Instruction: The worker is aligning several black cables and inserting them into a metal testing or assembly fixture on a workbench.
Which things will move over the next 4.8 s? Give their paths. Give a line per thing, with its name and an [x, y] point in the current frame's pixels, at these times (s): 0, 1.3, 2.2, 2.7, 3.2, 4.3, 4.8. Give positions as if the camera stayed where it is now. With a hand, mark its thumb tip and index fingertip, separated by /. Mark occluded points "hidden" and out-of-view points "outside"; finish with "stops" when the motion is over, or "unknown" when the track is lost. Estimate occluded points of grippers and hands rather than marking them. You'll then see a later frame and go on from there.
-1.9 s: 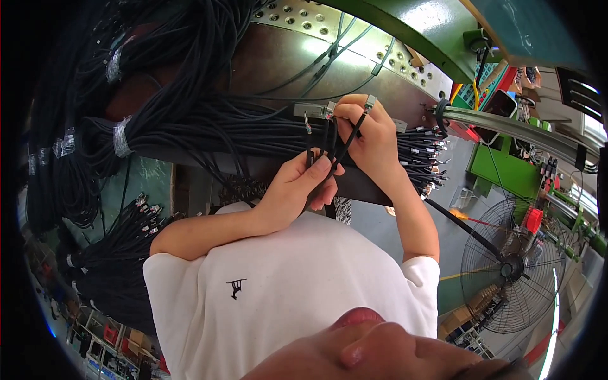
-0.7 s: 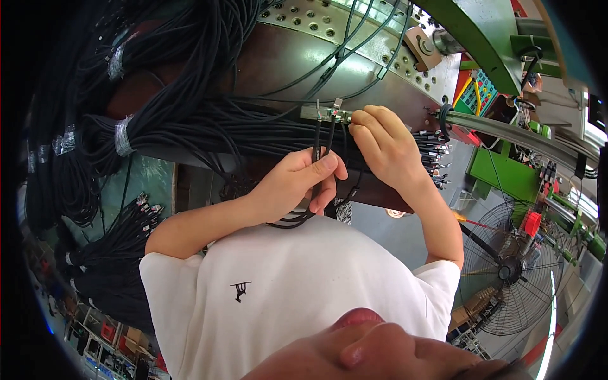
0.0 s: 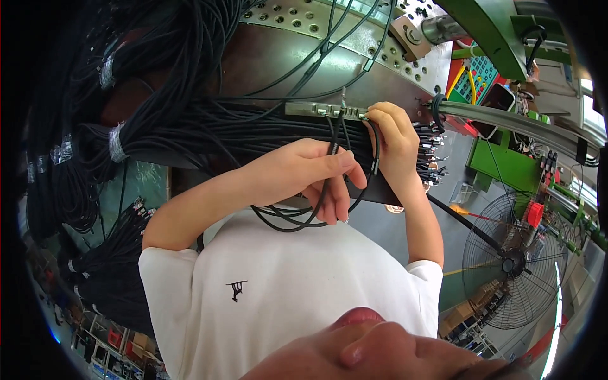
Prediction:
bunch of black cables: [342, 152] [343, 165] [343, 165] [339, 48] [339, 49] [346, 51] [346, 51]
bunch of black cables: [326, 46] [356, 41] hidden hidden hidden hidden hidden
left hand: [351, 151]/[354, 187] [377, 10]/[387, 29] [123, 27]/[142, 47] [363, 16]/[376, 42] outside [283, 57]/[298, 30] [208, 168]/[204, 148]
right hand: [371, 123]/[372, 115] [408, 4]/outside [359, 107]/[365, 85] [376, 9]/outside [389, 15]/outside [430, 95]/[438, 80] [365, 195]/[376, 183]

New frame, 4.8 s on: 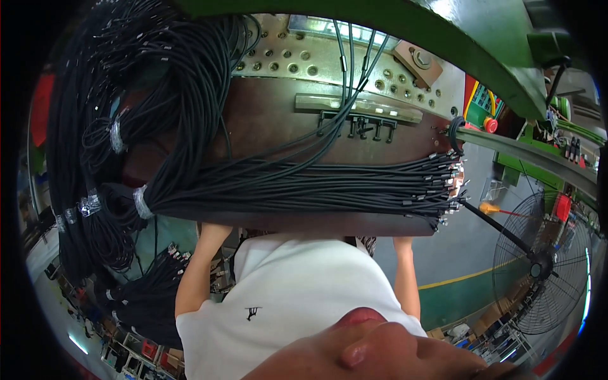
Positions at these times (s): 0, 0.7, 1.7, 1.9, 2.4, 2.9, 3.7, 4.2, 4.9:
slotted metal fixture bar: [360, 106] [360, 106] [356, 104] [347, 87] [382, 134] [382, 134] [358, 162] [346, 171] [347, 194]
bunch of black cables: hidden hidden hidden hidden [414, 199] [444, 211] [332, 188] [331, 192] [333, 213]
left hand: [235, 205]/[229, 187] [258, 223]/[253, 209] [242, 168]/[243, 156] [278, 194]/[267, 177] [416, 207]/[392, 213] [435, 222]/[434, 231] [336, 201]/[347, 205] [331, 205]/[343, 208] [334, 224]/[346, 221]
right hand: [391, 215]/[402, 201] [398, 224]/[404, 214] [368, 109]/[372, 90] [361, 87]/[366, 76] [422, 215]/[425, 177] [449, 241]/[450, 225] [374, 163]/[376, 149] [369, 159]/[368, 150] [363, 154]/[347, 151]

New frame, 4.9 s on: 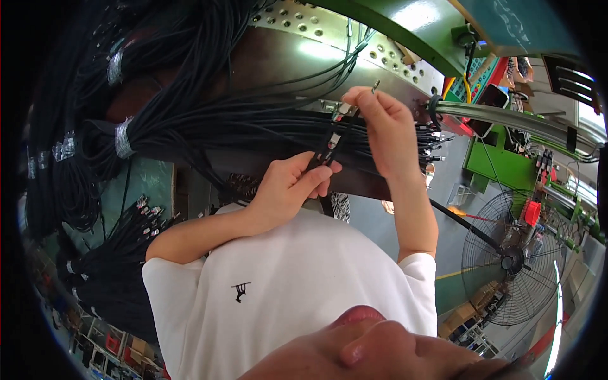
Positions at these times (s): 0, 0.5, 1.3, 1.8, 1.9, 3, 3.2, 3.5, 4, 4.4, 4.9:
slotted metal fixture bar: [348, 110] [348, 110] [348, 110] [348, 110] [348, 110] [345, 107] [344, 106] [355, 109] [362, 111] stops
bunch of black cables: [325, 155] [323, 151] [321, 145] [317, 139] [313, 154] [314, 149] [320, 148] [335, 146] [348, 150] [370, 159] [369, 159]
left hand: [325, 167]/[334, 168] [323, 166]/[331, 171] [325, 150]/[332, 170] [328, 140]/[333, 160] [327, 139]/[333, 163] [335, 150]/[342, 175] [344, 155]/[347, 179] [351, 148]/[357, 169] [365, 170]/[356, 198] [378, 146]/[369, 161] [369, 146]/[365, 178]
right hand: [360, 98]/[344, 97] [364, 118]/[347, 114] [348, 143]/[345, 128] [343, 135]/[344, 125] [343, 134]/[344, 124] [352, 129]/[347, 112] [362, 126]/[355, 106] [373, 119]/[376, 114] [384, 120]/[381, 105] [382, 137]/[383, 137] [384, 154]/[392, 143]

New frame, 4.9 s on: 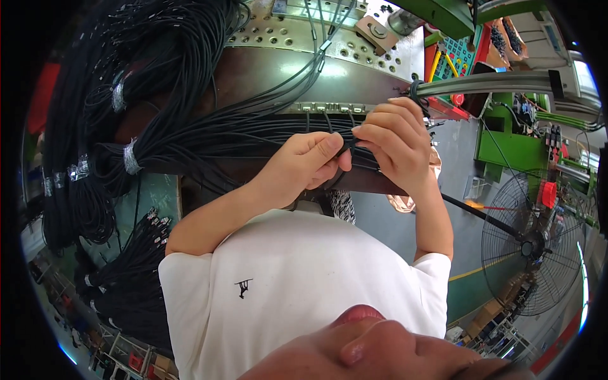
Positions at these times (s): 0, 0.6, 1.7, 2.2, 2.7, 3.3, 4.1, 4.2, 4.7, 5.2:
slotted metal fixture bar: [342, 108] [342, 108] [342, 108] [342, 108] [342, 108] [342, 108] [327, 107] [324, 105] [330, 103] [330, 103]
bunch of black cables: [321, 49] [321, 49] [321, 49] [321, 49] [321, 49] [321, 49] [328, 53] [328, 53] [336, 48] [145, 95]
bunch of black cables: [343, 149] [330, 141] [337, 123] [337, 123] [345, 152] stops
left hand: [338, 136]/[342, 168] [325, 118]/[336, 150] [216, 144]/[196, 160] [206, 147]/[186, 160] [343, 190]/[338, 171] [343, 165]/[352, 173] [327, 16]/[342, 30] [333, 23]/[351, 39] [349, 19]/[365, 36] [120, 45]/[124, 55]
right hand: [358, 142]/[361, 129] [380, 75]/[374, 65] [264, 163]/[271, 156] [443, 156]/[448, 152] [371, 176]/[383, 163] [372, 119]/[377, 112] [369, 125]/[362, 113] [372, 120]/[362, 108] [386, 2]/[392, 6] [359, 53]/[365, 52]

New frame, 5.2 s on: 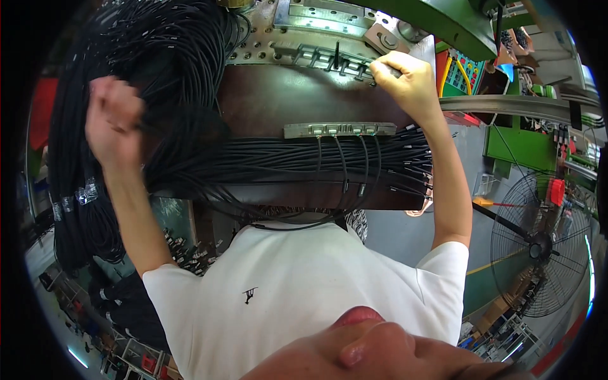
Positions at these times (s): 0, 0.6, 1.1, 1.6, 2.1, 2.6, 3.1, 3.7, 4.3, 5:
slotted metal fixture bar: [326, 57] [316, 75] [316, 75] [316, 75] [316, 75] [316, 75] [316, 75] [316, 75] [314, 81] [347, 87]
slotted metal fixture bar: [340, 129] [315, 102] hidden hidden hidden hidden hidden hidden hidden hidden
bunch of black cables: [351, 176] [335, 160] [311, 57] [328, 66] [327, 64] [237, 99] stops
left hand: [113, 75]/[119, 86] [342, 159]/[348, 160] [322, 8]/[330, 21] [312, 18]/[309, 12] [304, 8]/[302, 3] [234, 211]/[234, 200] [234, 190]/[231, 177] [282, 233]/[285, 215] [273, 81]/[272, 61] [273, 154]/[276, 139]
right hand: [370, 68]/[375, 66] [348, 103]/[341, 93] [362, 19]/[352, 9] [357, 28]/[361, 21] [359, 24]/[369, 20] [397, 202]/[408, 188] [383, 192]/[393, 179] [463, 164]/[466, 155] [351, 77]/[356, 72] [400, 198]/[403, 189]

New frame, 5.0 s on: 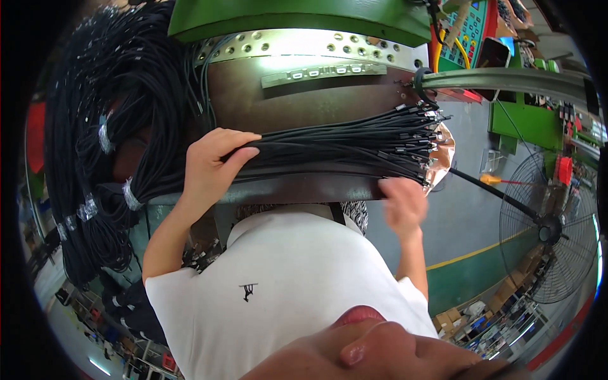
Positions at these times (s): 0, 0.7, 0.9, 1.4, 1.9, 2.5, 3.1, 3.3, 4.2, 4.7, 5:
slotted metal fixture bar: [325, 73] [325, 73] [325, 73] [325, 73] [325, 73] [315, 115] [311, 117] [316, 117] [308, 120] [317, 115] [317, 115]
bunch of black cables: hidden [434, 169] [380, 181] [309, 161] [297, 145] [296, 159] [298, 155] [297, 166] [313, 165] [325, 157] [339, 161]
left hand: [251, 154]/[252, 138] [423, 186]/[417, 193] [376, 199]/[383, 195] [320, 173]/[333, 168] [305, 152]/[323, 149] [293, 159]/[309, 152] [293, 160]/[309, 175] [287, 169]/[308, 167] [316, 176]/[333, 195] [310, 151]/[324, 171] [346, 194]/[342, 218]
right hand: [396, 186]/[399, 176] [359, 180]/[355, 157] [456, 144]/[422, 110] [326, 143]/[307, 145] [316, 108]/[307, 102] [331, 127]/[327, 118] [314, 108]/[311, 101] [327, 114]/[328, 109] [341, 134]/[334, 127] [359, 124]/[345, 113] [365, 114]/[364, 107]

